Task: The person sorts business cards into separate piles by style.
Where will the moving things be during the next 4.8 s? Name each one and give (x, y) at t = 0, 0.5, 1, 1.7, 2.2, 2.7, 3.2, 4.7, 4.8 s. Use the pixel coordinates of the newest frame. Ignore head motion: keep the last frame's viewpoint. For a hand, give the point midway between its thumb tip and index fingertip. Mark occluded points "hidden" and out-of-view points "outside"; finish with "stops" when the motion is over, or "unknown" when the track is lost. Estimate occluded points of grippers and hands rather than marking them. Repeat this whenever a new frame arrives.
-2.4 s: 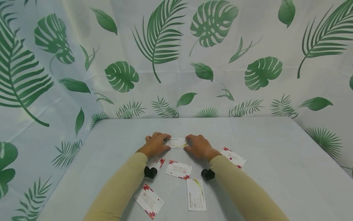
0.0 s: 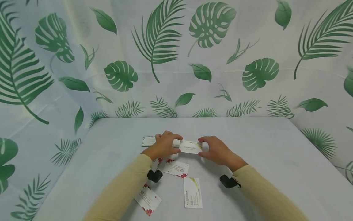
white business card with yellow-green swoosh: (191, 147) (177, 142) (174, 142) (174, 142) (174, 142) (177, 143) stops
white business card with yellow-green swoosh: (193, 193) (193, 193) (193, 193) (193, 193) (193, 193) (193, 193) (193, 193) (201, 190) (201, 190)
left hand: (188, 145) (176, 141) (174, 141) (173, 141) (174, 140) (186, 151) (194, 184) (200, 188) (199, 188)
right hand: (205, 147) (191, 141) (188, 141) (187, 142) (188, 142) (195, 149) (203, 194) (215, 191) (214, 190)

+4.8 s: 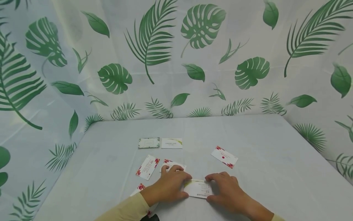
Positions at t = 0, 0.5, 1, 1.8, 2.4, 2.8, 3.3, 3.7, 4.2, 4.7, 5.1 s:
white business card with yellow-green swoosh: (198, 188) (183, 160) (173, 142) (171, 142) stops
white business card with red flowers: (174, 165) (174, 165) (174, 165) (174, 165) (174, 165) (174, 165) (174, 169) (177, 170) (194, 152) (197, 145) (195, 144)
left hand: (196, 186) (183, 158) (174, 142) (172, 142) (173, 142) (175, 157) (175, 166) (177, 168) (192, 153) (195, 144) (195, 145)
right hand: (211, 188) (198, 160) (186, 142) (185, 143) (185, 141) (186, 153) (187, 170) (192, 169) (207, 152) (209, 143) (208, 143)

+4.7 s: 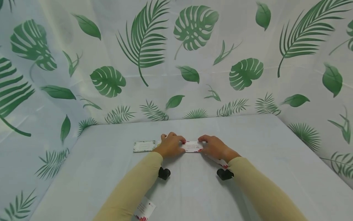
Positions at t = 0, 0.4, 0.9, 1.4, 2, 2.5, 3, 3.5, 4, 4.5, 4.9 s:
white business card with red flowers and red dot: (223, 164) (223, 164) (223, 164) (219, 158) (210, 162) (206, 163) (195, 147) (191, 146) stops
left hand: (191, 146) (190, 147) (193, 146) (191, 146) (208, 161) (206, 161) (195, 146) (191, 146) (191, 146) (179, 149) (160, 165)
right hand: (205, 145) (203, 145) (209, 145) (227, 158) (221, 163) (216, 162) (207, 146) (203, 144) (203, 145) (198, 146) (188, 163)

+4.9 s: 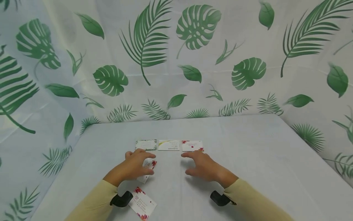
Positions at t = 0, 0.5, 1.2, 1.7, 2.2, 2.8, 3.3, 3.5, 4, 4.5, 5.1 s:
white business card with red flowers: (147, 170) (145, 170) (156, 175) (153, 175) (158, 171) (183, 149) (192, 144) stops
left hand: (162, 164) (152, 171) (162, 172) (156, 174) (158, 171) (183, 151) (192, 144) (192, 144) (192, 146) (192, 146) (174, 155)
right hand: (190, 162) (176, 171) (171, 172) (169, 173) (175, 168) (199, 150) (207, 142) (207, 143) (206, 145) (206, 144) (196, 153)

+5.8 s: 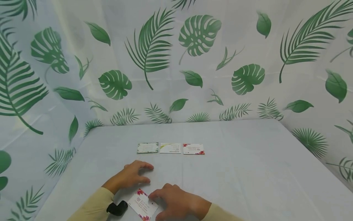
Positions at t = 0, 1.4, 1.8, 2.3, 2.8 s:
white business card with red flowers: (143, 204) (164, 180) (173, 167) (188, 154) (193, 149)
left hand: (159, 174) (163, 177) (172, 168) (186, 155) (192, 149)
right hand: (160, 207) (177, 181) (186, 166) (200, 153) (205, 148)

